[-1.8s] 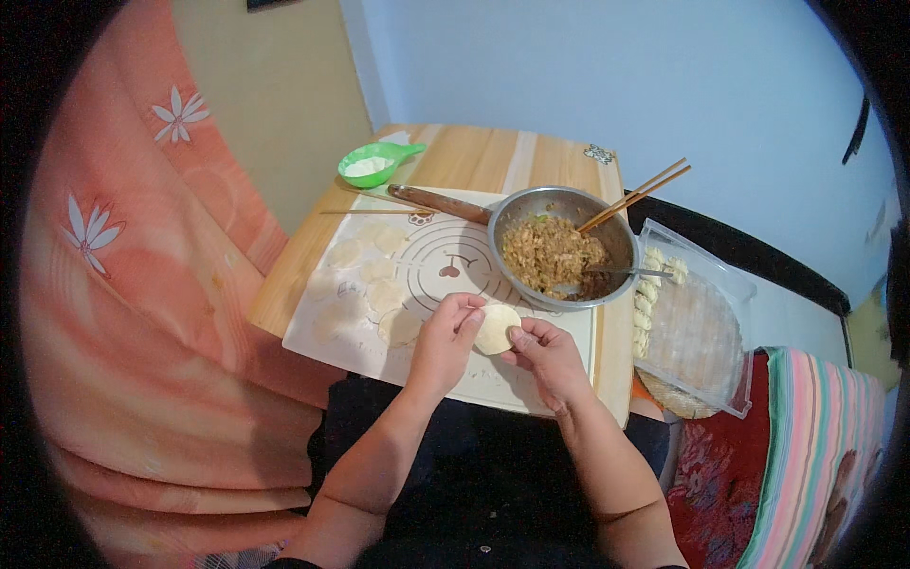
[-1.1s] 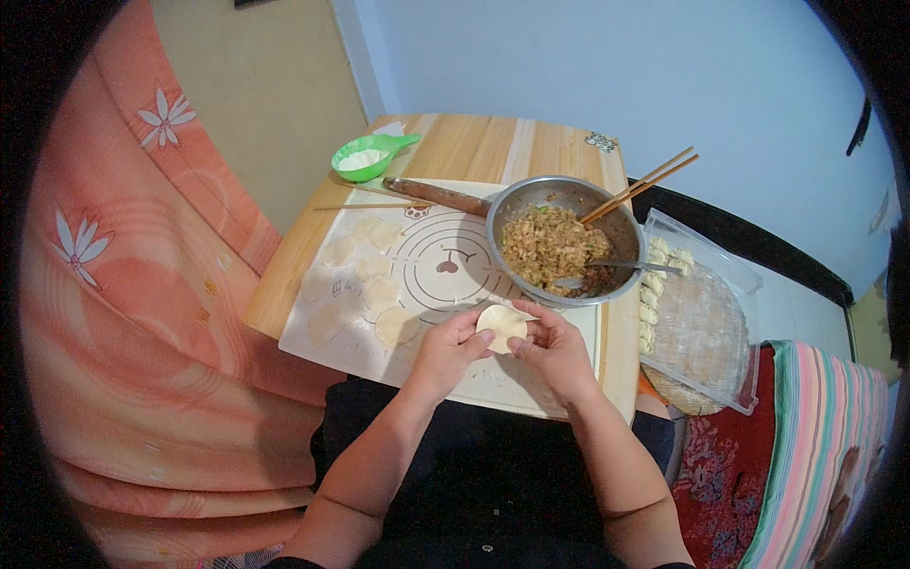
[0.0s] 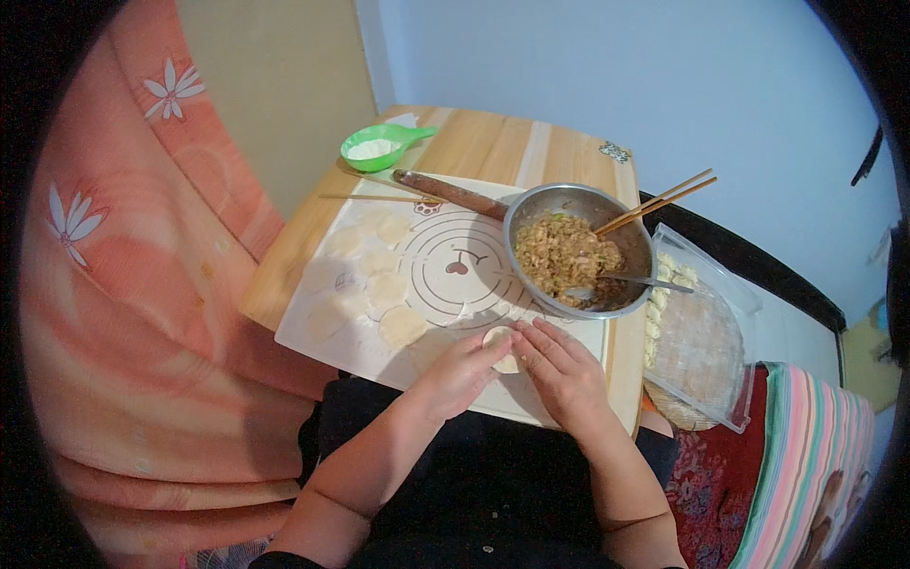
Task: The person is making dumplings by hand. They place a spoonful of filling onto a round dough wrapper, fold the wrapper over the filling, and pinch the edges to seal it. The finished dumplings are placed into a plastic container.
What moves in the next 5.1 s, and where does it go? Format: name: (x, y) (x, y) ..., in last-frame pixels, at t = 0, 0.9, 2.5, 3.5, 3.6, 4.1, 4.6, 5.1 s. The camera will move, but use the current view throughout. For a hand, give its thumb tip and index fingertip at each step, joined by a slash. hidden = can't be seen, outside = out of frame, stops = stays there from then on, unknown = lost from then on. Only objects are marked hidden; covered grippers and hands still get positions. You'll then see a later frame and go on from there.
round dough wrapper: (503, 350) (532, 343) (493, 306) (502, 304) stops
flat metal filling spatula: (648, 282) (648, 282) (619, 299) (605, 295) (613, 292) (612, 297) (589, 292) (606, 302)
left hand: (503, 335)/(522, 329) (521, 324)/(538, 328) (480, 288)/(501, 290) (480, 289)/(504, 285) stops
right hand: (533, 366)/(518, 336) (564, 339)/(559, 328) (646, 297)/(643, 296) (646, 288)/(627, 290) (656, 287)/(637, 286) (644, 295)/(629, 295) (618, 298)/(609, 298) (647, 296)/(628, 298)

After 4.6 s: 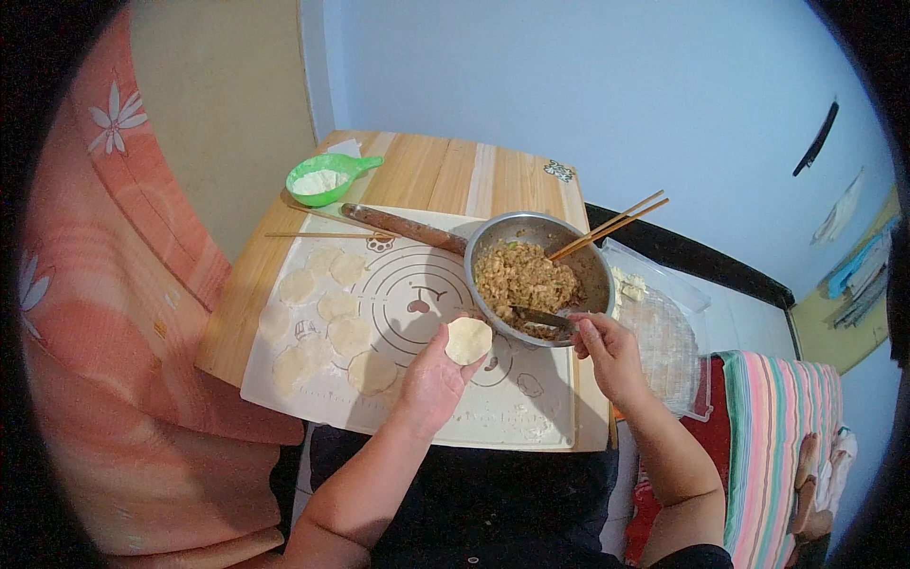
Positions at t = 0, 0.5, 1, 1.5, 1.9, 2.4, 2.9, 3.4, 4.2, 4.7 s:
round dough wrapper: (468, 340) (470, 341) (475, 344) (471, 350) (465, 361) (475, 370) (464, 361) (464, 357) (471, 355) (472, 359)
flat metal filling spatula: (552, 319) (568, 326) (580, 316) (521, 357) (524, 360) (525, 374) (553, 308) (550, 310) (553, 345) (573, 326)
left hand: (438, 324)/(468, 319) (443, 325)/(469, 319) (446, 327)/(478, 323) (436, 329)/(472, 323) (431, 332)/(468, 331) (440, 339)/(484, 345) (434, 332)/(472, 334) (436, 331)/(471, 333) (441, 331)/(478, 334) (441, 334)/(479, 335)
right hand: (582, 323)/(571, 322) (608, 317)/(589, 320) (628, 317)/(606, 314) (575, 385)/(561, 372) (585, 386)/(578, 376) (592, 376)/(581, 369) (589, 313)/(592, 309) (594, 296)/(588, 306) (608, 345)/(598, 346) (626, 336)/(615, 338)

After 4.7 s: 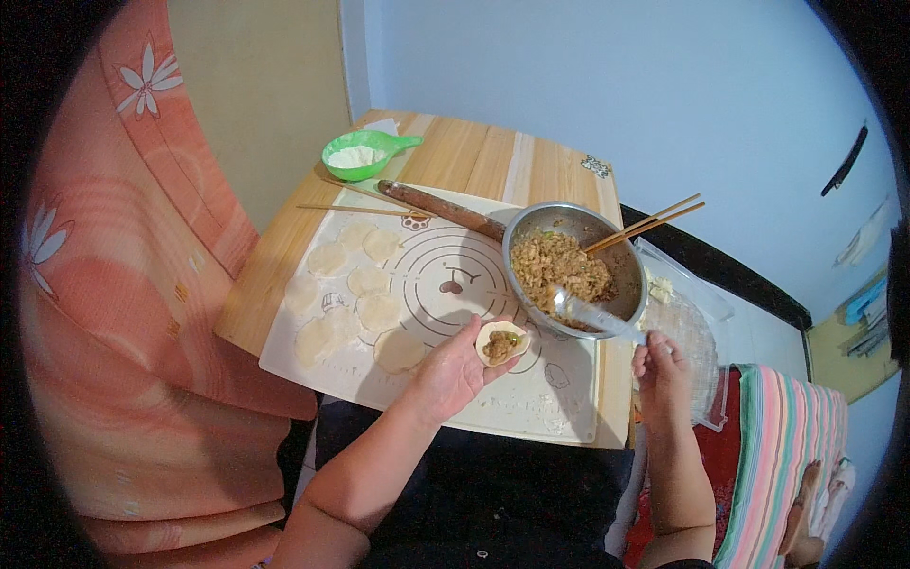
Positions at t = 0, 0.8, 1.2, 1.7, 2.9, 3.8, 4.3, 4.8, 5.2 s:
round dough wrapper: (502, 344) (520, 363) (518, 353) (521, 354) (520, 367) (515, 378) (516, 379) stops
left hand: (473, 316)/(511, 320) (487, 337)/(528, 337) (490, 339)/(527, 327) (499, 345)/(532, 330) (513, 378)/(515, 340) (514, 392)/(515, 357) (514, 393)/(515, 360) stops
right hand: (655, 334)/(644, 336) (531, 400)/(516, 388) (527, 385)/(525, 371) (531, 366)/(539, 357) (542, 387)/(551, 360) (551, 382)/(556, 360) (547, 388)/(547, 376) (550, 392)/(552, 376) (554, 386)/(557, 368)

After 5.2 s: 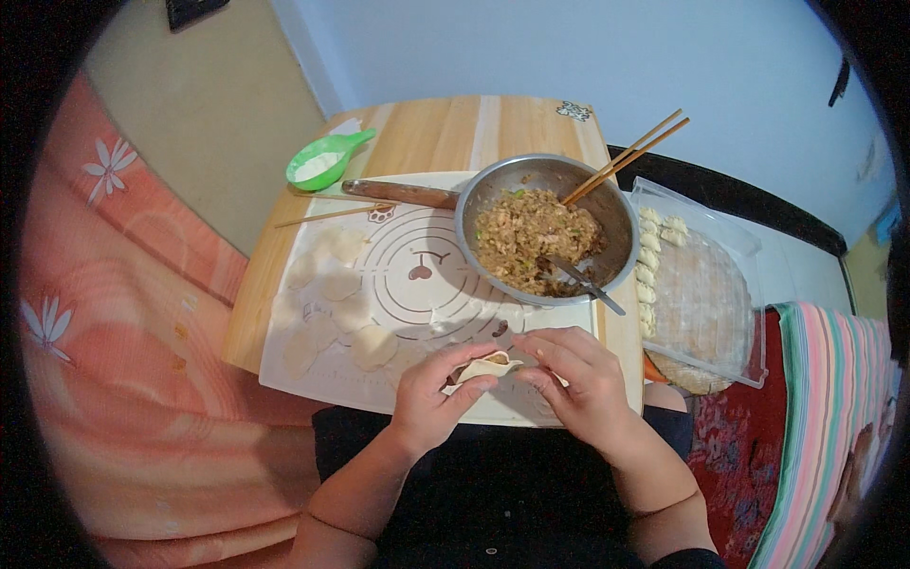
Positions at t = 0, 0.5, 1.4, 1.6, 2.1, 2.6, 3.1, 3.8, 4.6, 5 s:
round dough wrapper: (488, 367) (490, 373) (498, 376) (499, 373) (499, 373) (505, 350) (513, 361) (515, 365) (513, 379) (514, 381)
left hand: (493, 384)/(489, 345) (500, 389)/(496, 348) (507, 389)/(506, 350) (508, 389)/(498, 356) (510, 389)/(500, 350) (507, 372)/(510, 341) (514, 381)/(517, 348) (513, 374)/(518, 344) (511, 373)/(518, 353) (512, 373)/(520, 356)
right hand: (523, 368)/(521, 347) (521, 382)/(517, 367) (525, 380)/(526, 365) (526, 373)/(530, 363) (526, 377)/(527, 360) (532, 356)/(531, 334) (525, 365)/(523, 354) (526, 364)/(525, 351) (519, 358)/(516, 346) (524, 357)/(516, 329)

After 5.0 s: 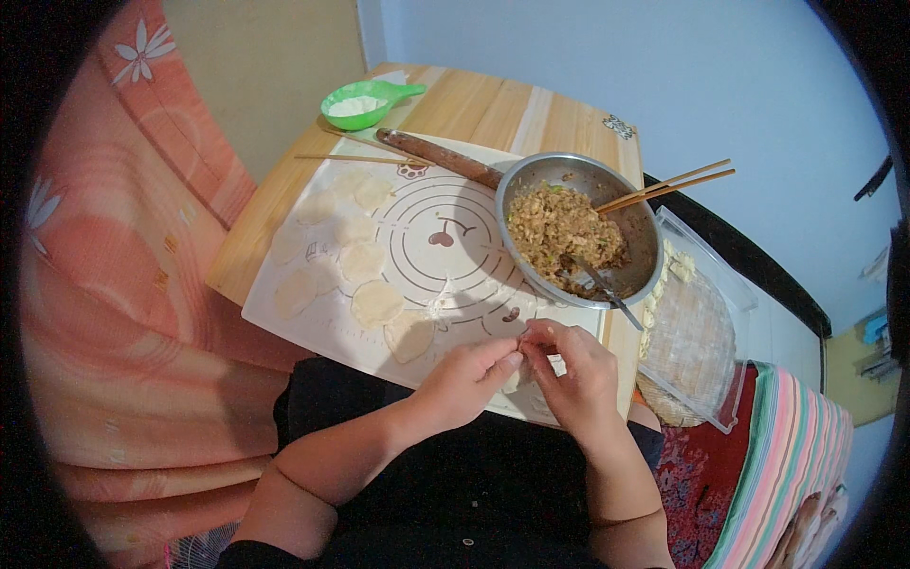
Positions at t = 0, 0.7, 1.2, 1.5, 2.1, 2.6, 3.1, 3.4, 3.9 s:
round dough wrapper: (518, 370) (510, 365) (510, 363) (512, 365) (516, 347) (519, 345) (515, 345) stops
left hand: (517, 362)/(525, 346) (508, 342)/(518, 327) (510, 342)/(517, 322) (515, 355)/(524, 330) (512, 351)/(518, 326) (509, 345)/(519, 319) (512, 359)/(522, 323) (509, 353)/(517, 318) (510, 349)/(519, 324)

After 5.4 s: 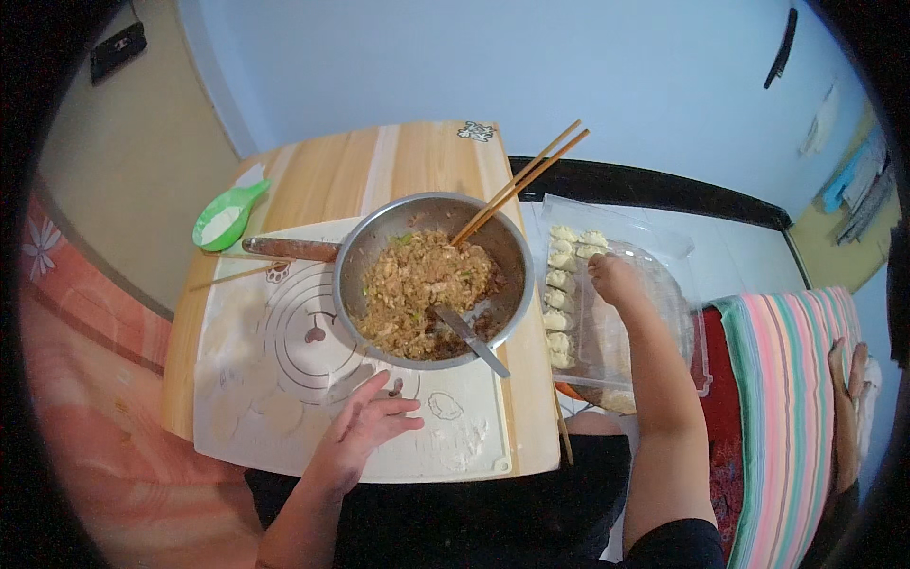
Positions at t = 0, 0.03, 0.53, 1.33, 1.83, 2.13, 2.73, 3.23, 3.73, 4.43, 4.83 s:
flat metal filling spatula: (473, 341) (473, 341) (473, 341) (473, 341) (473, 341) (473, 341) (473, 341) (473, 341) (448, 327) (442, 333) (441, 335)
round dough wrapper: hidden hidden hidden (215, 382) (335, 416) (349, 413) (369, 438) (387, 441) (348, 409) (341, 401) (341, 400)
left hand: (361, 399)/(387, 376) (358, 399)/(383, 375) (275, 350)/(273, 334) (247, 345)/(246, 340) (345, 388)/(351, 370) (364, 401)/(364, 373) (380, 400)/(399, 390) (393, 394)/(410, 391) (338, 370)/(367, 360) stops
right hand: (593, 274)/(592, 263) (591, 273)/(589, 263) (596, 304)/(597, 285) (407, 466)/(398, 450) (376, 398)/(375, 399) (390, 398)/(392, 401) (405, 410)/(410, 425) (414, 409)/(431, 421) (474, 356)/(474, 332) (486, 324)/(483, 323) (476, 323)/(474, 325)

